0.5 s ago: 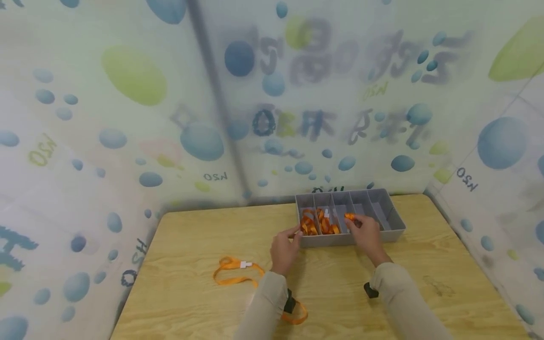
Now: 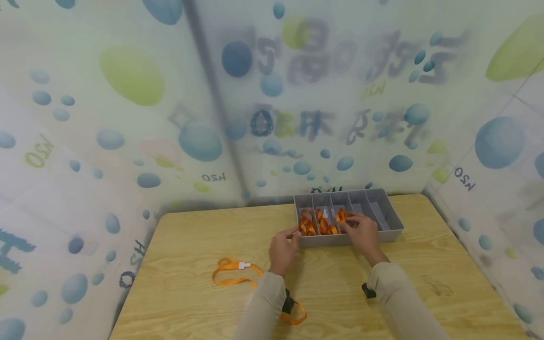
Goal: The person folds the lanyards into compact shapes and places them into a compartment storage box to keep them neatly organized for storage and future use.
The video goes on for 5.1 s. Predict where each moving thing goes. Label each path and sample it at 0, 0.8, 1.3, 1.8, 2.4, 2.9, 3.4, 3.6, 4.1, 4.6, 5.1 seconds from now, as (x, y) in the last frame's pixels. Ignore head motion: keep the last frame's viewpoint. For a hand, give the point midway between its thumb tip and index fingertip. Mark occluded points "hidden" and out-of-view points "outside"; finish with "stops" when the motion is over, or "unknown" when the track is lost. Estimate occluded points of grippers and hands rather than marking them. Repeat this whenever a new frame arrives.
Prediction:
orange lanyard with white clip: (252, 280) (252, 280) (252, 280) (252, 280) (255, 290) (255, 291) (253, 290) (252, 290) (256, 291) (263, 291) (268, 287)
left hand: (295, 229) (291, 233) (280, 245) (263, 271) (256, 284) (258, 283) (256, 285) (256, 286) (258, 288) (267, 290) (274, 285)
right hand: (339, 221) (342, 223) (328, 239) (307, 264) (286, 288) (278, 293) (274, 293) (273, 295) (272, 297) (272, 292) (281, 282)

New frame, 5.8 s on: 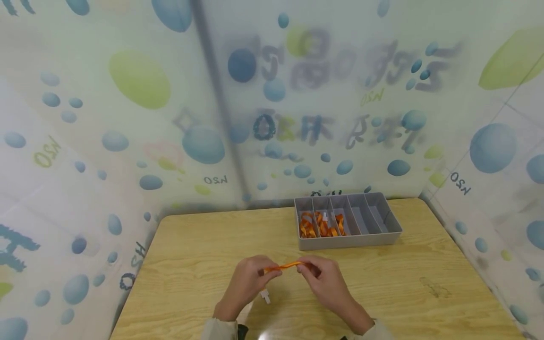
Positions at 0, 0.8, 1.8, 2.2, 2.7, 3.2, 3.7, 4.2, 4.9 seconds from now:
orange lanyard with white clip: (280, 268) (287, 264) (288, 277) (288, 278) stops
left hand: (278, 273) (278, 254) (285, 256) (287, 256) (284, 264) (282, 265) (283, 255) (289, 256) (294, 257)
right hand: (291, 267) (287, 284) (281, 284) (282, 285) (288, 294) (295, 293) (291, 295) (284, 286) (277, 282)

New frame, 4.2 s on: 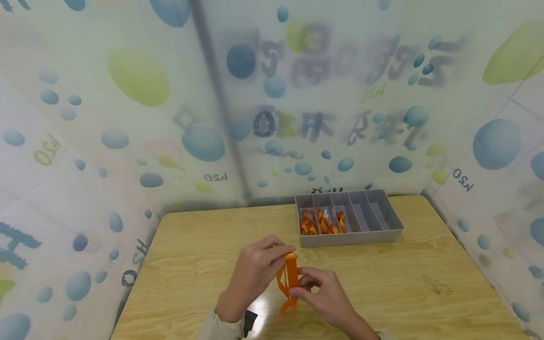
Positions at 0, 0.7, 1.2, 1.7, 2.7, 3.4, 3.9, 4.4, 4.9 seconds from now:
orange lanyard with white clip: (291, 279) (290, 279) (289, 277) (288, 279) (289, 272) (300, 264) (303, 259) stops
left hand: (289, 254) (294, 255) (293, 253) (295, 254) (273, 234) (277, 237) (291, 245) (296, 250) (296, 252)
right hand: (284, 283) (277, 279) (276, 284) (273, 289) (286, 291) (295, 270) (301, 258) (301, 251) (301, 249)

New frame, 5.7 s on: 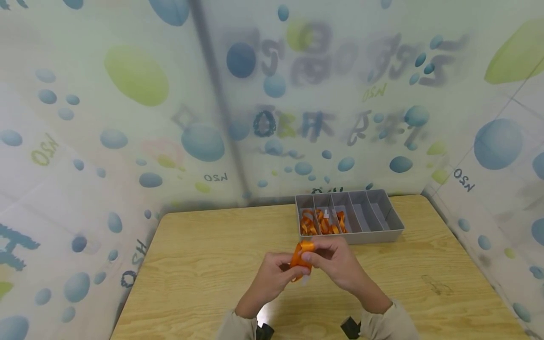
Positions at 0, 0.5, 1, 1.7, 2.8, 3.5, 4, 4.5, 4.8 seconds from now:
orange lanyard with white clip: (301, 257) (298, 259) (298, 250) (299, 247) (303, 254) (304, 258) (306, 261) (305, 271) (306, 270)
left hand: (305, 268) (299, 268) (292, 249) (293, 241) (300, 248) (304, 253) (309, 253) (306, 262) (301, 263)
right hand: (296, 254) (295, 263) (298, 253) (296, 257) (295, 259) (293, 263) (296, 268) (297, 279) (296, 274)

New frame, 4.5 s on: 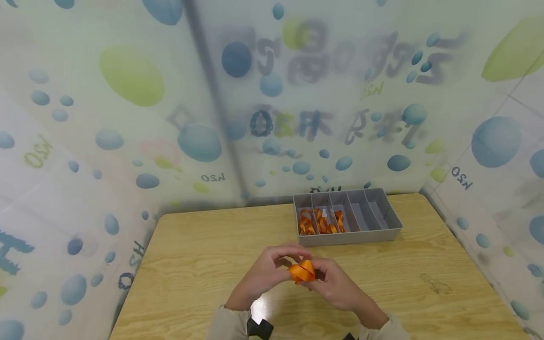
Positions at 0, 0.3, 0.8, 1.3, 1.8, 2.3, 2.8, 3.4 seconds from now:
orange lanyard with white clip: (303, 271) (303, 271) (327, 246) (353, 226) (364, 219) stops
left hand: (303, 263) (298, 263) (300, 252) (296, 238) (296, 238) (296, 233) stops
right hand: (294, 280) (293, 275) (315, 250) (342, 233) (355, 226) (361, 222) stops

